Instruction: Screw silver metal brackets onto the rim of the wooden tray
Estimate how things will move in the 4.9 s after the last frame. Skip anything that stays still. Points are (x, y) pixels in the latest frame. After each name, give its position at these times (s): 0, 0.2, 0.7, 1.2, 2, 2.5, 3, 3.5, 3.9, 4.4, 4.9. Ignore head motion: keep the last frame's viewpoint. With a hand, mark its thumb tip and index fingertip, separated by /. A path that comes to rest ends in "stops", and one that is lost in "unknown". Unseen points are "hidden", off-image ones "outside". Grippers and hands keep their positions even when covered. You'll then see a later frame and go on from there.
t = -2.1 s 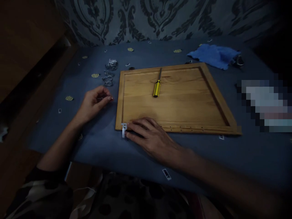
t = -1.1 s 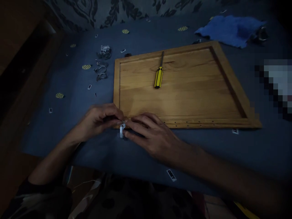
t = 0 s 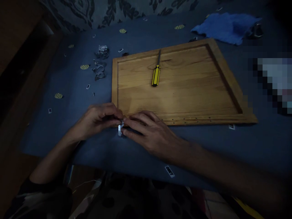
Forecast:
small metal screw: (122, 121) (121, 124) (119, 131) (116, 137) hidden hidden (122, 120) (123, 120) (122, 120) (122, 120) (121, 122)
left hand: (122, 124)/(124, 120) (121, 122)/(122, 117) (111, 130)/(113, 128) (109, 133)/(116, 133) (104, 152)/(116, 154) (105, 130)/(109, 129) (121, 119)/(123, 119) (123, 120)/(125, 119) (123, 119)/(125, 118) (124, 119)/(126, 117) (120, 119)/(122, 115)

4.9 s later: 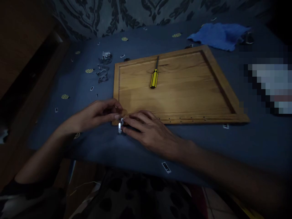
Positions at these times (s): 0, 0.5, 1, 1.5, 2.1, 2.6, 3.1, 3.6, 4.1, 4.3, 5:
left hand: (121, 117)/(122, 114) (123, 136)/(122, 118) (123, 134)/(122, 119) stops
right hand: (128, 132)/(122, 129) (127, 133)/(121, 130) (128, 132)/(121, 129) (123, 119)/(119, 120) (120, 119)/(118, 121) (118, 119)/(118, 120) (118, 120)/(119, 121) (120, 120)/(120, 122) (119, 120)/(119, 121) (123, 115)/(123, 117) (116, 121)/(122, 123)

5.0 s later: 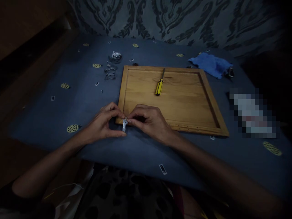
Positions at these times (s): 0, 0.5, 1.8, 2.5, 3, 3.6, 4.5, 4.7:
yellow and black screwdriver: (160, 85) (160, 85) (160, 85) (202, 39) (149, 84) (140, 93) stops
right hand: (124, 119)/(127, 122) (124, 119)/(127, 122) (159, 93)/(156, 93) unknown

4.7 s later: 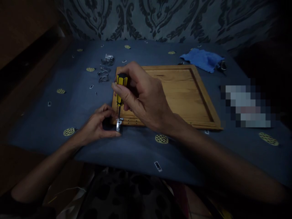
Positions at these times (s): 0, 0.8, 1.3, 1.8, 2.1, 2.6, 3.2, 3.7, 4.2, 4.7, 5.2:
yellow and black screwdriver: (120, 94) (122, 96) (122, 95) (129, 92) (125, 92) (125, 93) (126, 88) (143, 88) (136, 93) stops
right hand: (106, 85)/(119, 87) (105, 88)/(115, 88) (105, 81)/(115, 87) (108, 81)/(117, 88) (108, 84)/(113, 85) (108, 85)/(112, 85) (108, 76)/(117, 80) (135, 86)/(138, 86) (129, 114)/(129, 120) (132, 113)/(131, 120) (118, 118)/(117, 119)

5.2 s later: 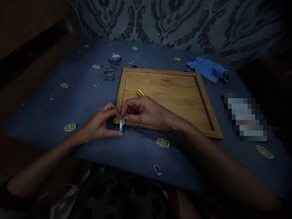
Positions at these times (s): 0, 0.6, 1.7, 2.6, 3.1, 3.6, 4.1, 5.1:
yellow and black screwdriver: (142, 94) (142, 94) (142, 94) (145, 94) (147, 94) (141, 87) (137, 90) (126, 92)
right hand: (123, 118)/(122, 119) (121, 118)/(120, 112) (121, 121)/(116, 108) (125, 111)/(123, 103) (143, 99)/(148, 98) (125, 87)/(129, 76) (127, 95)/(134, 87) (114, 97)/(119, 94)

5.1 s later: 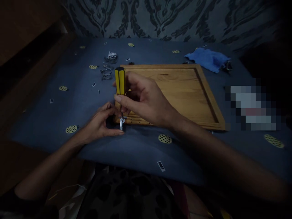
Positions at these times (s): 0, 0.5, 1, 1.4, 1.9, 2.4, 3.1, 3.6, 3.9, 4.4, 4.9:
yellow and black screwdriver: (120, 89) (124, 88) (126, 87) (126, 87) (125, 88) (124, 88) (125, 88) (128, 84) (126, 86) (121, 90) (120, 91)
right hand: (110, 96)/(114, 92) (107, 94)/(119, 95) (110, 91)/(122, 94) (107, 92)/(121, 94) (107, 94)/(119, 94) (107, 93)/(117, 94) (110, 96)/(125, 95) (112, 90)/(123, 91) (111, 93)/(124, 93) (110, 99)/(118, 99) (107, 99)/(122, 98)

